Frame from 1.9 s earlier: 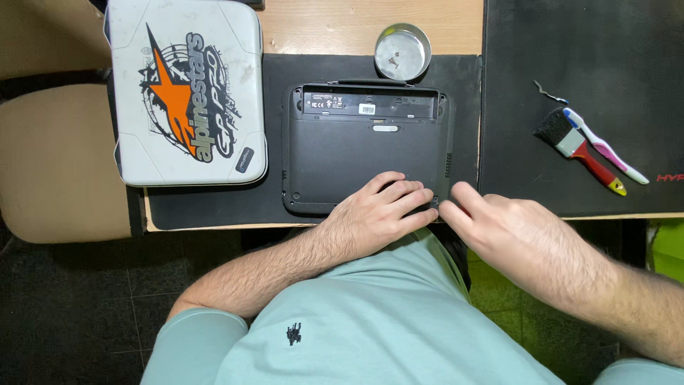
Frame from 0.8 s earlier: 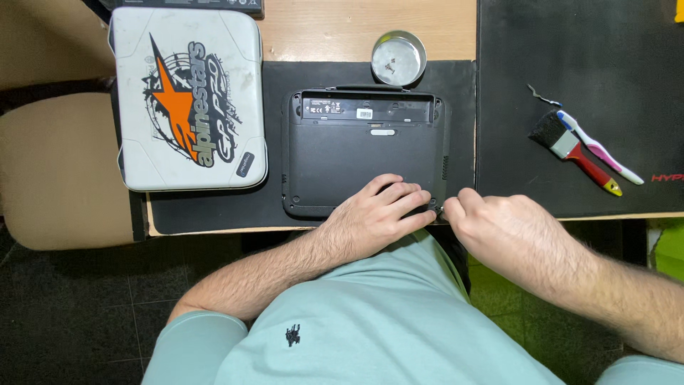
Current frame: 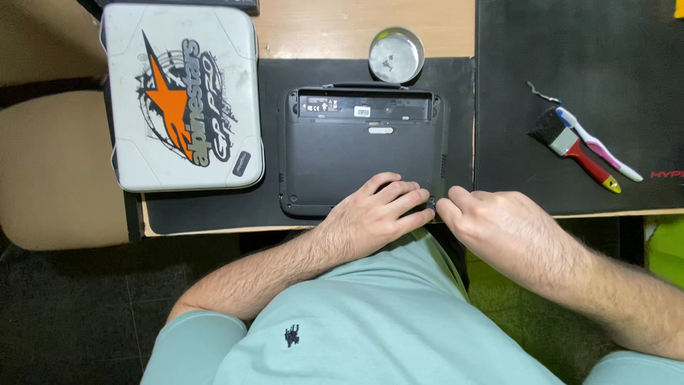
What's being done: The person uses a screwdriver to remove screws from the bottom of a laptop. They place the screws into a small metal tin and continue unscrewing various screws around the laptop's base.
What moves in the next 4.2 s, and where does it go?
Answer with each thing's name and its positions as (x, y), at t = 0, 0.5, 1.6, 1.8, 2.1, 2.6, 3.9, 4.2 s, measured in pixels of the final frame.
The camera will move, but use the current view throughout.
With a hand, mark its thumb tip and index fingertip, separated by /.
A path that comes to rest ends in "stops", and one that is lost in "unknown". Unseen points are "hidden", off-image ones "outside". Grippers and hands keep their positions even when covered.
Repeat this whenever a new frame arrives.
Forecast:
orange and red screwdriver: (445, 202) (450, 197) (432, 44) (433, 43) (446, 48) (400, 140) (391, 155) (383, 165)
left hand: (413, 205)/(427, 210) (409, 206)/(426, 210) (374, 197)/(367, 197) (374, 198)/(368, 197) (369, 199)/(363, 198) (351, 168)/(343, 153) (344, 171)/(343, 161) (298, 198)/(291, 191)
right hand: (479, 213)/(467, 223) (464, 207)/(471, 208) (425, 41)/(433, 37) (425, 39)/(436, 37) (441, 40)/(448, 40) (400, 134)/(404, 126) (380, 158)/(391, 144) (371, 171)/(377, 151)

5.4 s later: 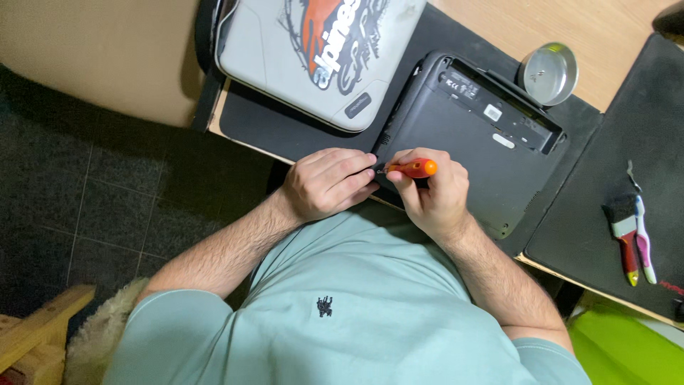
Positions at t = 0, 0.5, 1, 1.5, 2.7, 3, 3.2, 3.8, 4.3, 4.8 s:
orange and red screwdriver: (410, 168) (426, 162) (415, 165) (412, 168) hidden hidden hidden hidden hidden hidden
right hand: (388, 171)/(403, 159) (409, 163)/(419, 156) (396, 165)/(410, 158) (391, 168)/(403, 160) (395, 194)/(408, 182) (399, 187)/(416, 176) (398, 179)/(415, 173) (414, 177)/(422, 177) (400, 174)/(404, 169) (408, 169)/(413, 174)

